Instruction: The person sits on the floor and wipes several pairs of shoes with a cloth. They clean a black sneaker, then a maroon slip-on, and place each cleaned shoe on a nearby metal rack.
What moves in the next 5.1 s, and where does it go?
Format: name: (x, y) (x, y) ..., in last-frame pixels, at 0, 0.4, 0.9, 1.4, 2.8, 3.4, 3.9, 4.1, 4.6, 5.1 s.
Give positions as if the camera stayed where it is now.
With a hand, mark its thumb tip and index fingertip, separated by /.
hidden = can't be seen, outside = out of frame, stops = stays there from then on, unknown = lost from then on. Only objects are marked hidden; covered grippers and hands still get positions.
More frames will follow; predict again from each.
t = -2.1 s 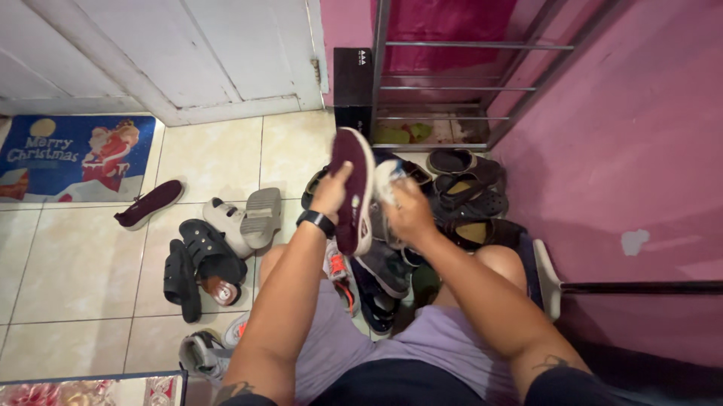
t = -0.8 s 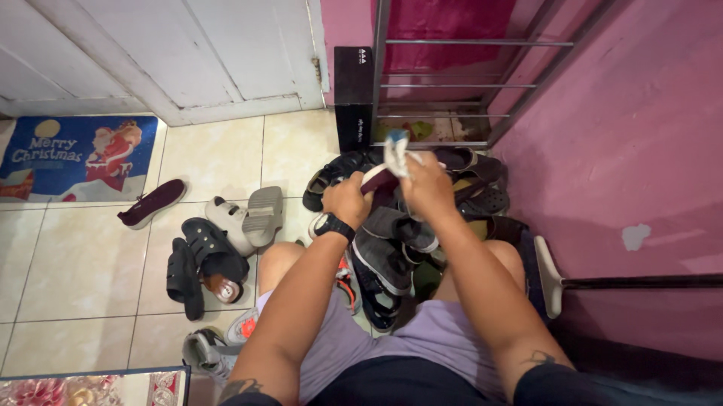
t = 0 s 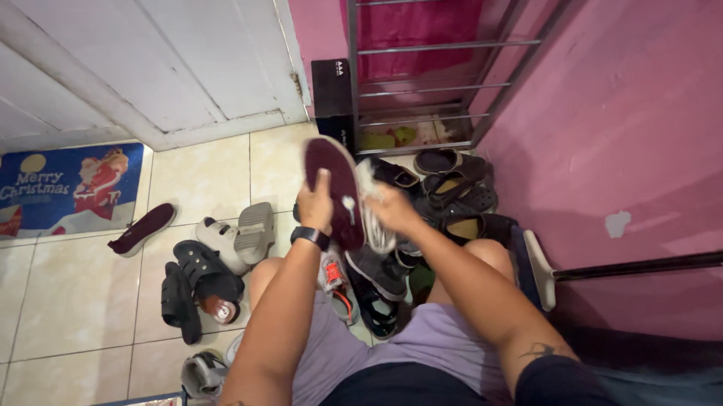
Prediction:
maroon slip-on shoe with white sole: (337, 194) (285, 187) (341, 187) (365, 216) (357, 193) (330, 198) (313, 193) (302, 190) (311, 187) (364, 200)
white cloth with blue patch: (374, 206) (365, 206) (385, 183) (393, 167) (391, 166) (363, 215) (364, 190) (352, 204) (367, 205) (397, 178)
left hand: (323, 171)/(320, 172) (255, 180)/(274, 175) (336, 184)/(296, 166) (365, 203)/(361, 197) (360, 188)/(347, 185) (313, 175)/(314, 183) (287, 179)/(293, 171) (278, 187)/(281, 177) (279, 185)/(292, 179) (360, 212)/(342, 201)
right hand: (363, 198)/(363, 194) (358, 199)/(364, 188) (372, 200)/(381, 174) (378, 186)/(393, 163) (381, 180)/(383, 167) (354, 212)/(360, 208) (357, 196)/(361, 187) (348, 214)/(351, 201) (346, 212)/(353, 191) (385, 193)/(386, 177)

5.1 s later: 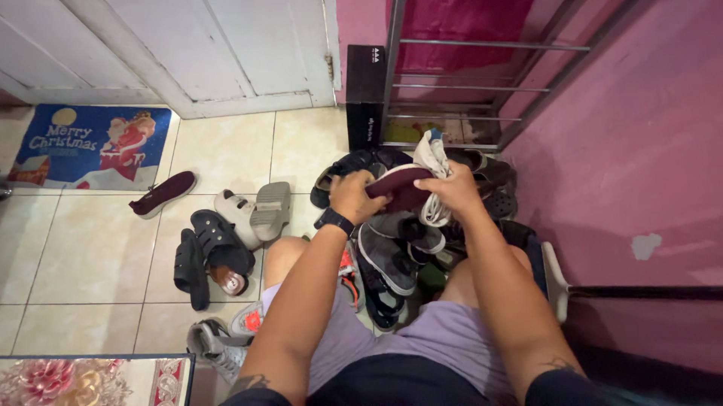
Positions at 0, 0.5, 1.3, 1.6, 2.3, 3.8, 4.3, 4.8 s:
maroon slip-on shoe with white sole: (395, 188) (372, 173) (364, 169) (391, 186) (392, 190) (312, 158) (310, 160) (320, 158)
white cloth with blue patch: (433, 171) (402, 188) (395, 206) (435, 162) (436, 167) (377, 193) (386, 189) (399, 180)
left hand: (390, 200)/(372, 187) (365, 161)/(361, 171) (359, 159)/(359, 165) (389, 180)/(383, 183) (388, 183)/(382, 184) (299, 161)/(316, 157) (300, 162)/(315, 161) (306, 157)/(321, 157)
right hand: (418, 185)/(421, 169) (393, 183)/(396, 181) (384, 200)/(387, 189) (423, 160)/(428, 153) (429, 160)/(429, 157) (364, 202)/(375, 190) (376, 189)/(384, 177) (389, 180)/(399, 171)

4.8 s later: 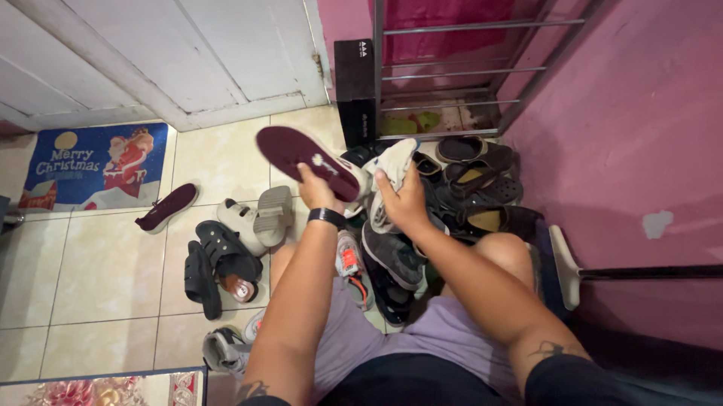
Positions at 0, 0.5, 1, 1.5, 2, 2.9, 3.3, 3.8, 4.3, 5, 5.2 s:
maroon slip-on shoe with white sole: (312, 164) (381, 165) (390, 173) (391, 167) (317, 156) (395, 194) (370, 185) (366, 185) (366, 188) (347, 181) (332, 172)
white cloth with blue patch: (391, 177) (424, 145) (431, 129) (438, 143) (386, 200) (422, 159) (398, 162) (417, 148) (412, 154) (378, 201) (390, 211)
left hand: (298, 164)/(313, 162) (375, 187)/(359, 177) (377, 193)/(371, 176) (384, 186)/(372, 176) (305, 152)/(311, 147) (395, 194)/(385, 183) (359, 163)/(356, 169) (358, 167)/(356, 170) (360, 167)/(358, 171) (332, 159)/(341, 169) (306, 155)/(322, 157)
right hand: (380, 179)/(390, 168) (408, 153)/(431, 138) (430, 151)/(430, 129) (430, 134)/(437, 130) (374, 192)/(379, 190) (412, 176)/(419, 157) (390, 169)/(392, 164) (413, 150)/(417, 142) (405, 158)/(411, 150) (369, 200)/(381, 199) (378, 216)/(386, 210)

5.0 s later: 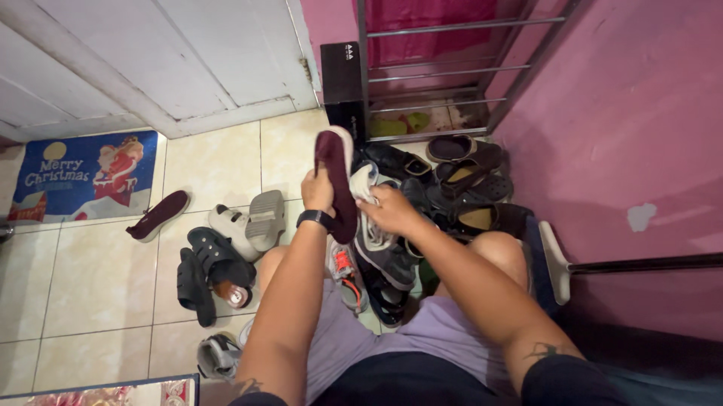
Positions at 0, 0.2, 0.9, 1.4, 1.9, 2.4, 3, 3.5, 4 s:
maroon slip-on shoe with white sole: (337, 184) (322, 175) (314, 171) (316, 171) (310, 167) (338, 178) (354, 160) (375, 195) (370, 182)
white cloth with blue patch: (368, 203) (380, 213) (385, 168) (362, 173) (380, 178) (385, 188) (411, 162) (407, 162) (404, 153)
left hand: (321, 162)/(330, 172) (295, 159)/(311, 160) (284, 165)/(297, 162) (296, 163)/(304, 165) (279, 162)/(289, 156) (309, 156)/(323, 159) (333, 167)/(344, 171) (380, 182)/(373, 168) (366, 172)/(359, 167)
right hand: (359, 203)/(371, 202) (368, 218)/(376, 212) (379, 174)/(386, 164) (373, 194)/(371, 171) (391, 194)/(388, 181) (376, 186)/(376, 184) (395, 157)/(400, 147) (390, 170)/(393, 159) (397, 151)/(399, 144)

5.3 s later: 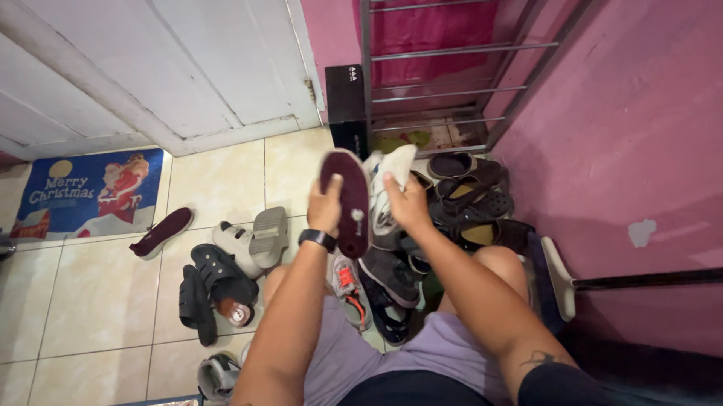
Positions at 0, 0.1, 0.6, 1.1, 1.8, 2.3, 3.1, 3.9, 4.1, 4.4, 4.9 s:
maroon slip-on shoe with white sole: (348, 203) (361, 208) (351, 206) (322, 195) (305, 184) (343, 197) (333, 200) (333, 203) (352, 214) (334, 198) (342, 206)
white cloth with blue patch: (391, 183) (393, 171) (394, 182) (374, 197) (373, 203) (395, 184) (370, 210) (390, 183) (375, 187) (385, 198) (366, 203)
left hand: (337, 178)/(332, 177) (354, 182)/(353, 177) (340, 180)/(337, 180) (303, 168)/(306, 164) (271, 178)/(287, 173) (361, 195)/(343, 174) (313, 183)/(318, 175) (311, 178)/(327, 180) (334, 184)/(344, 185) (306, 175)/(319, 173) (325, 183)/(331, 185)
right hand: (388, 177)/(385, 176) (389, 178)/(387, 173) (389, 179)/(387, 176) (369, 194)/(370, 193) (355, 206)/(359, 195) (378, 198)/(386, 181) (359, 212)/(367, 210) (384, 179)/(384, 180) (368, 200)/(371, 192) (377, 202)/(385, 196) (365, 222)/(368, 216)

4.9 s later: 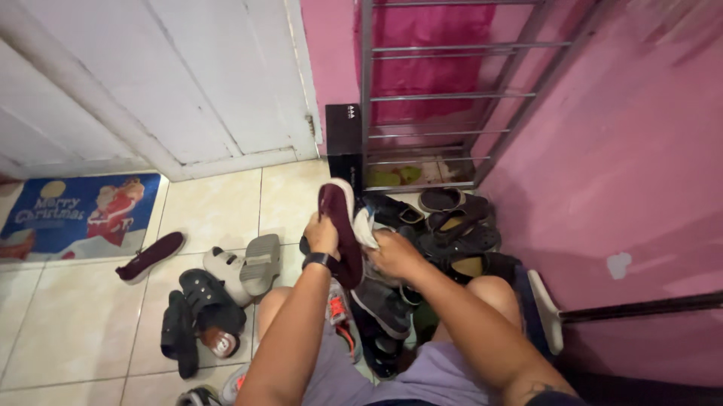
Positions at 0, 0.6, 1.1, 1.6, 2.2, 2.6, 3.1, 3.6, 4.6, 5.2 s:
maroon slip-on shoe with white sole: (341, 232) (366, 232) (348, 230) (311, 216) (358, 215) (377, 223) (343, 224) (331, 217) (356, 225) (353, 222)
white cloth with blue patch: (365, 230) (401, 208) (391, 212) (376, 239) (401, 210) (411, 203) (394, 212) (379, 236) (395, 254) (386, 260)
left hand: (326, 210)/(331, 212) (364, 212)/(360, 215) (330, 210)/(337, 205) (273, 205)/(294, 202) (334, 214)/(306, 195) (374, 221)/(363, 221) (341, 207)/(334, 214) (320, 195)/(325, 198) (346, 206)/(351, 207) (344, 204)/(354, 204)
right hand: (364, 248)/(367, 243) (393, 219)/(395, 208) (386, 214)/(389, 206) (367, 236)/(367, 229) (385, 222)/(395, 208) (405, 198)/(405, 199) (391, 206)/(393, 203) (375, 227)/(375, 226) (376, 229)/(372, 234) (371, 229)/(364, 234)

